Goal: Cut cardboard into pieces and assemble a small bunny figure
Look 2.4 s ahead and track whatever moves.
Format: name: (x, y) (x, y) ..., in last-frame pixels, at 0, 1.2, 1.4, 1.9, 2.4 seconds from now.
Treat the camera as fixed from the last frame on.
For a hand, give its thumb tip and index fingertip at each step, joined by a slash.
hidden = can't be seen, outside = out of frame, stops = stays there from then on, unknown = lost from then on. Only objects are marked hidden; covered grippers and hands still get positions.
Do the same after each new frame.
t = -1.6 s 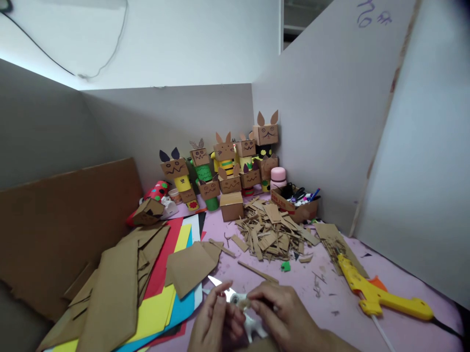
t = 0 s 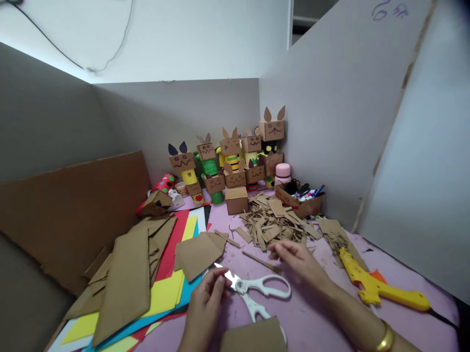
rectangular cardboard piece: (253, 336) (240, 276) (242, 278) (249, 281) (214, 264)
left hand: (225, 275)/(228, 273) (230, 280)/(237, 269) (231, 278)/(241, 270) (245, 347)/(246, 282) (200, 266)/(205, 259)
right hand: (275, 247)/(268, 247) (259, 270)/(261, 280) (262, 263)/(269, 279) (262, 262)/(268, 275) (272, 334)/(254, 297)

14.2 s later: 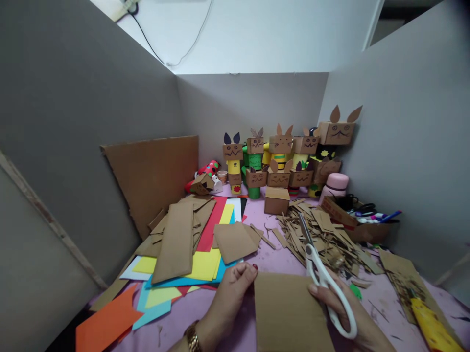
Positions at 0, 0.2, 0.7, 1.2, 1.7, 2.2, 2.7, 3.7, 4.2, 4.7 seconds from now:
white-handled scissors: (314, 259) (314, 258) (311, 258) (306, 260) (302, 269) (299, 267) (301, 269) (309, 257) (306, 253) (305, 254)
rectangular cardboard piece: (289, 313) (289, 314) (278, 276) (276, 277) (287, 290) (326, 351) (313, 351) (291, 310) (285, 298) (285, 299)
left hand: (257, 264)/(254, 283) (260, 267)/(257, 275) (261, 273)/(253, 272) (269, 279)/(270, 259) (280, 321)/(278, 298) outside (297, 341)/(305, 333) outside/(303, 324) (288, 324)/(292, 293) (286, 326)/(290, 295)
right hand: (311, 283)/(307, 261) (310, 283)/(307, 264) (305, 281)/(304, 269) (300, 287)/(299, 267) (298, 293)/(295, 277) (295, 299)/(298, 291) (298, 295)/(297, 283) (309, 284)/(304, 266) (305, 272)/(303, 264) (305, 274)/(304, 269)

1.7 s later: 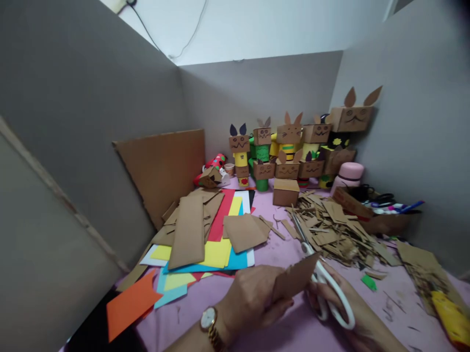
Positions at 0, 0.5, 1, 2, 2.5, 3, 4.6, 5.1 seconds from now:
white-handled scissors: (311, 258) (308, 255) (310, 258) (319, 246) (315, 242) (314, 244) (312, 242) (307, 241)
rectangular cardboard piece: (296, 278) (335, 334) (323, 334) (301, 296) (294, 285) (294, 286) (293, 284) (292, 275)
left hand: (289, 305)/(288, 285) (307, 337)/(309, 335) (306, 324)/(315, 318) (306, 339)/(312, 309) (297, 309)/(301, 280) stops
right hand: (307, 281)/(304, 265) (304, 285)/(307, 278) (307, 282)/(307, 271) (319, 272)/(313, 255) (314, 261)/(312, 253) (315, 262)/(314, 258) (313, 262)/(310, 256) (311, 262)/(304, 252)

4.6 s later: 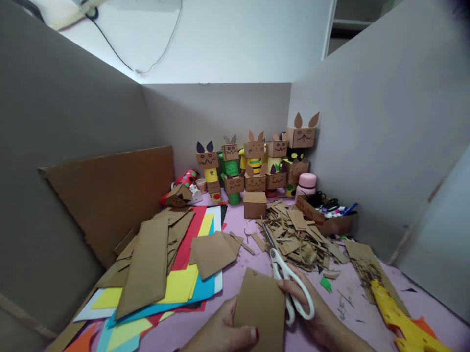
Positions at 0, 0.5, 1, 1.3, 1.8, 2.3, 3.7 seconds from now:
white-handled scissors: (277, 259) (274, 258) (277, 260) (281, 265) (276, 267) (283, 269) (273, 272)
rectangular cardboard piece: (260, 310) (260, 299) (257, 303) (262, 303) (257, 319) (262, 309) (256, 320)
right hand: (278, 281)/(277, 274) (277, 281)/(272, 269) (274, 279)/(273, 269) (274, 288)/(276, 275) (274, 288)/(274, 275) (284, 289)/(282, 278) (274, 290)/(276, 284)

